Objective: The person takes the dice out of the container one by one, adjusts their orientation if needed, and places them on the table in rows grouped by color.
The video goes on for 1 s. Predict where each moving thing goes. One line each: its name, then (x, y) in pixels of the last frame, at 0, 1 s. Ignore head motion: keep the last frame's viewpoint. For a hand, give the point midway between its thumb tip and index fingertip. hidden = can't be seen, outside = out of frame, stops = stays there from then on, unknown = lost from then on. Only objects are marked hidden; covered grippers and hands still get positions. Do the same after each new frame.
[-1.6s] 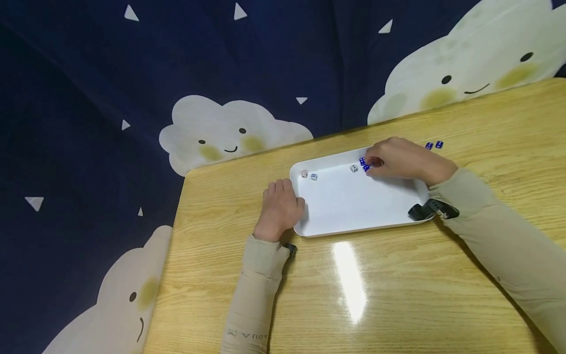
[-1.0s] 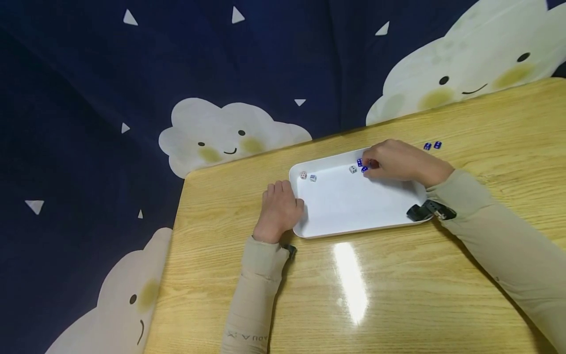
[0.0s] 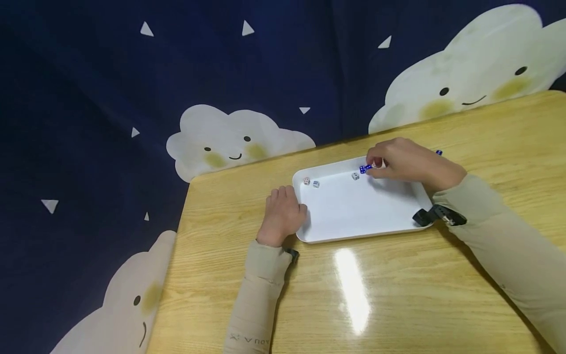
blue die with white pips: (368, 167) (392, 154)
right hand: (371, 172) (395, 158)

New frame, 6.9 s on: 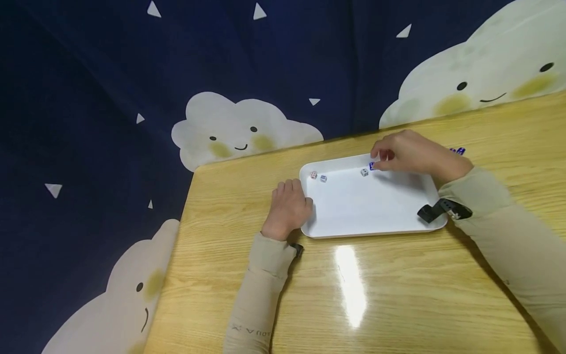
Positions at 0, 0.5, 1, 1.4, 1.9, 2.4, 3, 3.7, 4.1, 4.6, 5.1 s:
right hand: (376, 165) (376, 168) (375, 171) (376, 171) (379, 176) (379, 178) (380, 178) (381, 178) (379, 178) (379, 176) (380, 172)

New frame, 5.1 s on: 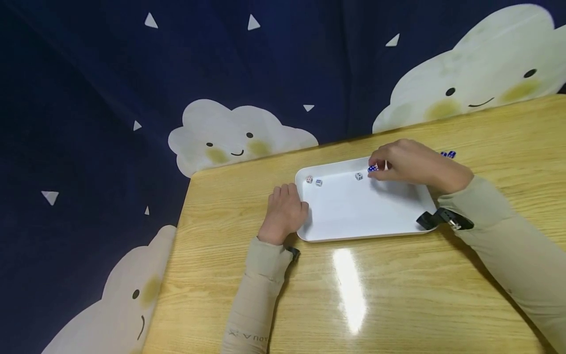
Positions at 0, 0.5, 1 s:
blue die with white pips: (372, 169) (377, 165) (390, 166)
right hand: (373, 175) (377, 171) (390, 171)

